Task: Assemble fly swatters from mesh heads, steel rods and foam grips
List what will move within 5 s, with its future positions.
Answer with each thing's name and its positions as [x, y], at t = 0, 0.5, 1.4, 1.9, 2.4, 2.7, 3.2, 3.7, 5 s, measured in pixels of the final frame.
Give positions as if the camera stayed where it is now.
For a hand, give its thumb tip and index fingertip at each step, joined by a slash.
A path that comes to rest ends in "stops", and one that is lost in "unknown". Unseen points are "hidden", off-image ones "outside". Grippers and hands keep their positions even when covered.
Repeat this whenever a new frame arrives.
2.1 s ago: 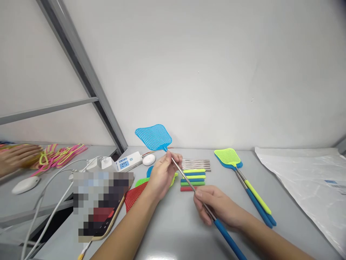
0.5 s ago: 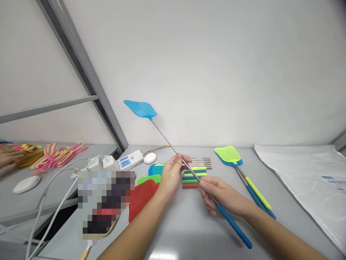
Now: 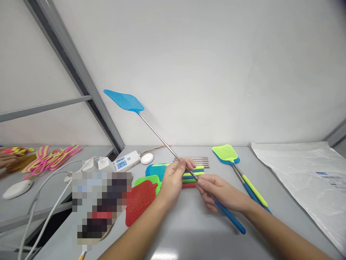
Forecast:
blue fly swatter: [173, 154] [174, 158] [158, 166] [143, 158] [143, 156] [142, 157] [140, 159] [143, 153] [142, 172]
left hand: [182, 158]/[190, 170] [191, 164]/[200, 170] [194, 164]/[196, 168] [176, 155]/[180, 158] [179, 157]/[183, 159] [176, 157]/[181, 158] [182, 159]/[184, 161] [178, 155]/[180, 160] [191, 165]/[197, 168]
right hand: [199, 180]/[206, 194] [209, 183]/[212, 191] [224, 170]/[226, 178] [232, 167]/[237, 174] [227, 168]/[233, 175] [229, 168]/[230, 172] [225, 166]/[228, 171] [212, 170]/[215, 177] [223, 166]/[228, 174]

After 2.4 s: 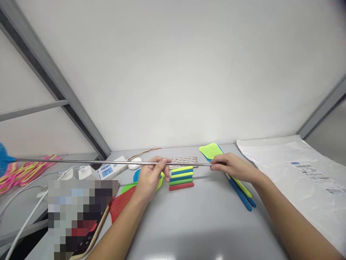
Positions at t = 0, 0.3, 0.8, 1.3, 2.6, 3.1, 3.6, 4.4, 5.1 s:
blue fly swatter: [127, 162] [125, 164] [124, 166] [127, 159] [127, 179] [122, 170] [126, 160] [133, 172] [140, 168]
left hand: [165, 160]/[170, 162] [163, 161]/[167, 162] [168, 162]/[172, 164] [164, 159]/[167, 163] [177, 167]/[184, 170] [175, 165]/[181, 169] [176, 166]/[185, 170] [165, 163]/[164, 179] [156, 160]/[156, 177]
right hand: [213, 167]/[218, 174] [214, 167]/[217, 171] [211, 165]/[214, 170] [199, 171]/[202, 177] [210, 166]/[215, 173] [203, 168]/[208, 174] [195, 178]/[198, 184] [211, 157]/[218, 165] [205, 164]/[211, 170]

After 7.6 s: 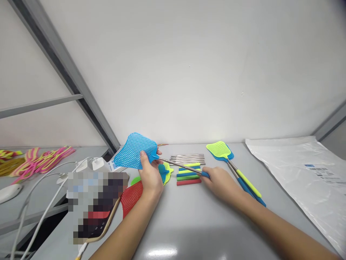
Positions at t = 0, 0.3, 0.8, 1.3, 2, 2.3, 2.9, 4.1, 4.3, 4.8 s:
blue fly swatter: [173, 163] [176, 165] [183, 167] [183, 166] [169, 169] [181, 168] [183, 167] [186, 161] stops
left hand: [143, 152]/[152, 151] [150, 152]/[159, 152] [167, 157]/[179, 160] [171, 157]/[181, 163] [148, 148]/[156, 153] [170, 154]/[182, 162] [181, 158]/[190, 161] [157, 151]/[175, 148] [163, 150]/[173, 150] [167, 151]/[175, 150]
right hand: [203, 176]/[204, 179] [201, 180]/[200, 183] [196, 180]/[195, 184] [195, 179]/[198, 185] [191, 183]/[203, 198] [192, 179]/[204, 194] [194, 174]/[196, 193] [199, 173]/[203, 177] [197, 174]/[201, 179] [195, 175]/[198, 182]

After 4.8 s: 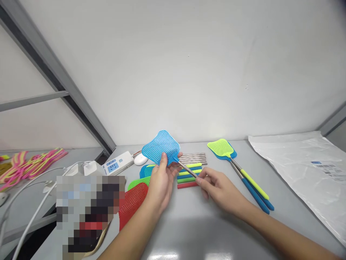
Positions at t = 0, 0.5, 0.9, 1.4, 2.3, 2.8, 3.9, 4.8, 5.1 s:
blue fly swatter: [186, 168] [186, 168] [208, 162] [238, 169] [247, 167] stops
red mesh swatter head: [132, 204] [132, 204] [132, 204] [132, 204] [132, 204] [134, 213] [176, 254] [188, 240] [188, 240]
steel rod: hidden hidden hidden hidden hidden hidden hidden [196, 142] [206, 148]
green mesh swatter head: [138, 182] [138, 182] [138, 182] [138, 182] [138, 182] [138, 182] [138, 182] [156, 200] [153, 198]
left hand: [166, 153]/[175, 152] [167, 154]/[174, 154] [177, 157]/[181, 156] [200, 179]/[204, 175] [175, 168]/[177, 162] [148, 189]/[148, 180] [195, 242]/[184, 217] [168, 209]/[170, 183] [190, 181]/[184, 175]
right hand: [197, 179]/[201, 187] [201, 181]/[206, 186] [222, 175]/[229, 182] [246, 169]/[251, 176] [187, 173]/[188, 169] [191, 178]/[192, 179] [196, 152]/[196, 154] [204, 147]/[202, 151] [213, 151]/[214, 163]

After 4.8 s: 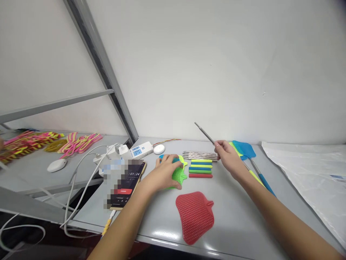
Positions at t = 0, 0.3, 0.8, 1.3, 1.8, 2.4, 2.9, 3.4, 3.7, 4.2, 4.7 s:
steel rod: [210, 138] [218, 144] [235, 144] [231, 151] [225, 154] [244, 154] [241, 154] [241, 154] [240, 153] [226, 155] [226, 159]
red foam grip: [201, 176] [201, 176] [201, 176] [200, 175] [204, 168] [212, 174] [212, 175] [214, 175] [214, 174] [213, 174] [214, 170]
green mesh swatter head: [174, 176] [177, 170] stops
left hand: [180, 189]/[183, 170] [201, 169]/[196, 164] [207, 180]/[203, 177] [190, 177]/[192, 177] [210, 171]/[211, 170] [220, 179]/[218, 176] [219, 178]/[217, 178] [220, 178]/[219, 178] [220, 178]/[219, 178] [217, 177]/[218, 175] [217, 172]/[217, 174]
right hand: [217, 143]/[214, 147] [224, 147]/[224, 158] [228, 146]/[227, 160] [223, 149]/[220, 163] [218, 153]/[214, 166] [231, 153]/[226, 165] [223, 156]/[226, 169] [223, 156]/[227, 168] [224, 155]/[227, 168] [214, 159]/[218, 168] [229, 153]/[225, 159]

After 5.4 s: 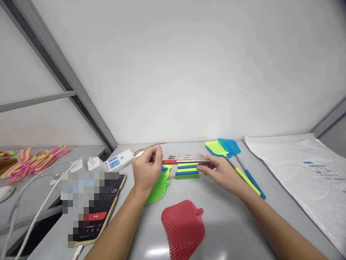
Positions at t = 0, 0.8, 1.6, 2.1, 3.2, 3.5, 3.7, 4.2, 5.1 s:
steel rod: [188, 162] [192, 178] hidden hidden hidden hidden [206, 155] hidden hidden
red foam grip: [169, 162] [175, 176] [174, 182] [174, 183] [196, 164] [197, 162] [189, 159] [188, 163] [188, 164]
left hand: [160, 151]/[161, 158] [163, 147]/[171, 152] [155, 145]/[174, 156] [157, 145]/[178, 157] [189, 165]/[185, 178] [188, 163]/[182, 176] [178, 158]/[176, 171] [177, 158]/[177, 170] [174, 157]/[174, 170]
right hand: [199, 166]/[200, 171] [191, 180]/[195, 186] [189, 186]/[193, 188] [189, 187]/[190, 189] [207, 161]/[203, 161] [208, 158]/[204, 156] [211, 156]/[210, 155] [201, 166]/[200, 168] [197, 168]/[205, 174]

